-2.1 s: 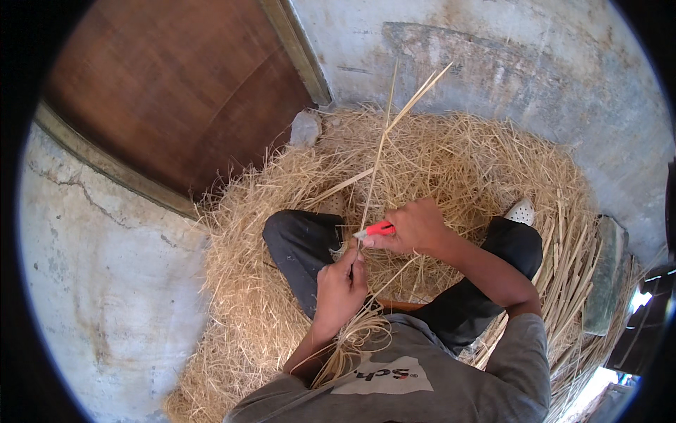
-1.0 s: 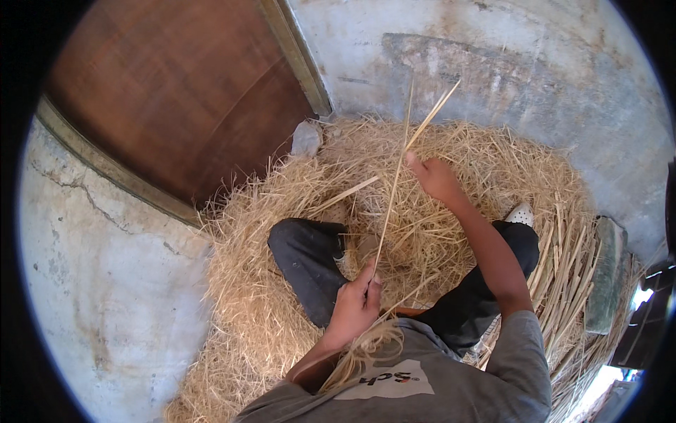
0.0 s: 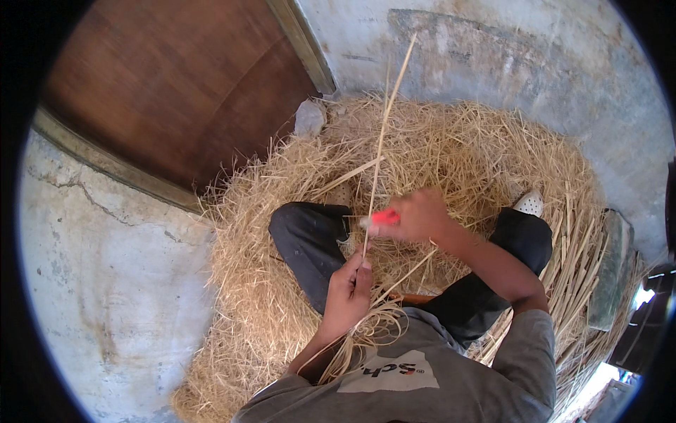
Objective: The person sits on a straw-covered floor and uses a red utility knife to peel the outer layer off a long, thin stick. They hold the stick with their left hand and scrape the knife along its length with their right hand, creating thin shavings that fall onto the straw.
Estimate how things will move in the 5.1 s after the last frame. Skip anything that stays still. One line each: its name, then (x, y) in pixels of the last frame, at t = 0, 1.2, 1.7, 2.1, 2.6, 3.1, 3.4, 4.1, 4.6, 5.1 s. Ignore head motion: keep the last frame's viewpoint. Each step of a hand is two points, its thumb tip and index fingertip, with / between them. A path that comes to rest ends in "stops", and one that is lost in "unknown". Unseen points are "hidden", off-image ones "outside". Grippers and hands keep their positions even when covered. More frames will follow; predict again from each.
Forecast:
red utility knife: (386, 218) (387, 238) (388, 219) (424, 155) (409, 185) (390, 219) (401, 200) (407, 200) (388, 226) (402, 207)
long thin bamboo strip: (376, 178) (381, 176) (381, 177) (400, 194) (390, 182) (380, 173) (386, 183) (374, 179) (380, 177) (388, 174)
left hand: (368, 265)/(371, 243) (366, 268)/(364, 247) (368, 269)/(363, 244) (375, 291)/(376, 267) (367, 262)/(378, 246) (372, 253)/(382, 239) (380, 267)/(387, 247) (367, 267)/(374, 247) (374, 263)/(381, 244) (381, 282)/(383, 253)
right hand: (372, 239)/(401, 219) (375, 254)/(403, 233) (374, 236)/(405, 216) (407, 154)/(424, 165) (399, 177)/(419, 196) (378, 236)/(409, 219) (385, 216)/(414, 201) (390, 213)/(417, 202) (374, 246)/(404, 223) (386, 225)/(420, 206)

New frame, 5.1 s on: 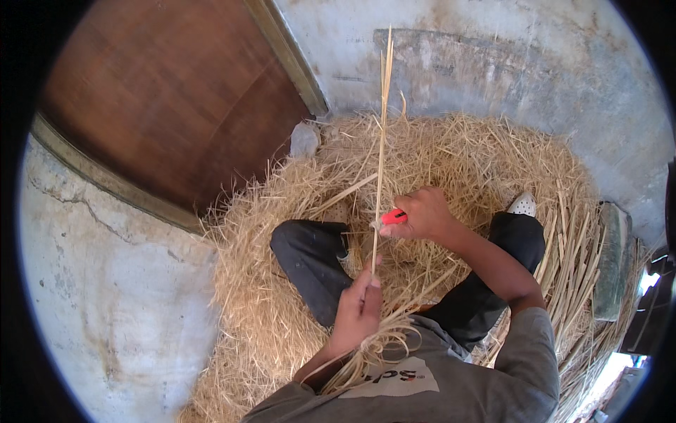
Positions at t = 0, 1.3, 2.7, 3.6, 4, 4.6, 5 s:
red utility knife: (395, 217) (380, 237) hidden (390, 218) (425, 159) (416, 186) (402, 204)
long thin bamboo strip: (379, 185) (369, 186) (394, 204) (371, 191) (402, 214) (400, 202) (387, 181)
left hand: (379, 287)/(379, 260) (363, 279)/(363, 255) (378, 306)/(373, 278) (373, 272)/(379, 254) (389, 300)/(399, 279) (382, 281)/(393, 267) (373, 265)/(379, 245)
right hand: (381, 234)/(412, 215) (368, 255)/(394, 233) (404, 163)/(429, 183) (375, 229)/(403, 213) (409, 163)/(436, 170) (397, 183)/(397, 200) (388, 214)/(412, 212)

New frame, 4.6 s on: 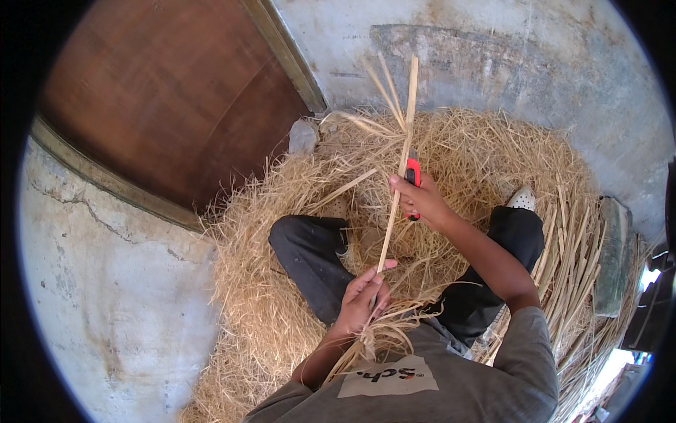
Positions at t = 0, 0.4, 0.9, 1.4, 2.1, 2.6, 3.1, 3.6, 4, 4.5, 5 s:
red utility knife: (413, 180) (400, 197) (401, 203) (402, 188) (410, 162) (404, 190) (400, 188) (409, 164) (396, 208) (392, 235) (396, 218)
long thin bamboo strip: (397, 196) (384, 175) (384, 195) (381, 194) (390, 193) (384, 193) (382, 193) (387, 192) (368, 183) (376, 188) (378, 191)
left hand: (380, 275)/(391, 260) (370, 259)/(376, 239) (371, 277)/(369, 253) (370, 285)/(370, 257) (373, 275)/(379, 255) (376, 283)/(377, 259) (378, 294)/(377, 266) (368, 278)/(377, 259) (353, 262)/(373, 250) (367, 262)/(383, 276) (369, 268)/(380, 289)
right hand: (394, 176)/(394, 193) (385, 208)/(410, 206) (384, 217)/(407, 205) (387, 206)/(414, 186) (407, 150)/(420, 183) (386, 208)/(414, 197) (383, 200)/(412, 187) (404, 154)/(415, 186) (382, 222)/(403, 210) (380, 253)/(401, 227) (382, 241)/(408, 213)

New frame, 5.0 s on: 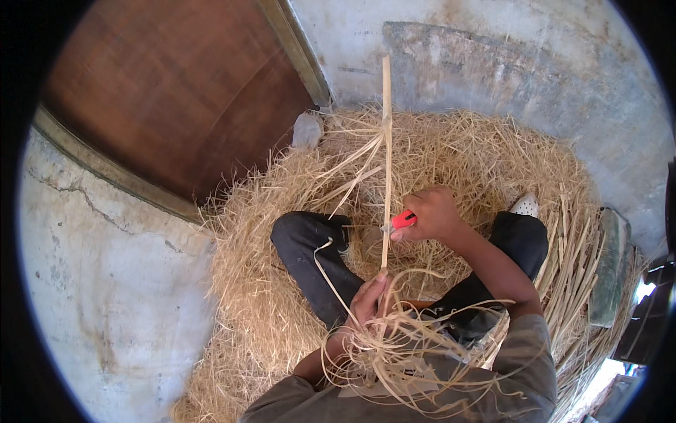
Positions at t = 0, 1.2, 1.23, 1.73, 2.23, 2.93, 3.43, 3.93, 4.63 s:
red utility knife: (404, 220) (399, 184) (399, 185) (382, 232) (410, 167) (406, 185) (403, 199) (403, 212) (425, 174)
long thin bamboo strip: (388, 192) (378, 186) (378, 186) (360, 178) (396, 194) (392, 194) (382, 194) (380, 201) (398, 181)
left hand: (375, 270)/(385, 292) (376, 272)/(386, 294) (375, 272)/(384, 294) (361, 255)/(375, 276) (396, 275)/(400, 301) (383, 286)/(385, 306) (355, 288)/(354, 308) (330, 290)/(328, 307) (376, 278)/(381, 297)
right hand: (388, 244)/(416, 216) (394, 169)/(410, 201) (397, 166)/(410, 202) (375, 246)/(391, 220) (397, 172)/(419, 169) (399, 175)/(413, 201) (399, 178)/(412, 209) (402, 195)/(411, 226) (409, 167)/(407, 187)

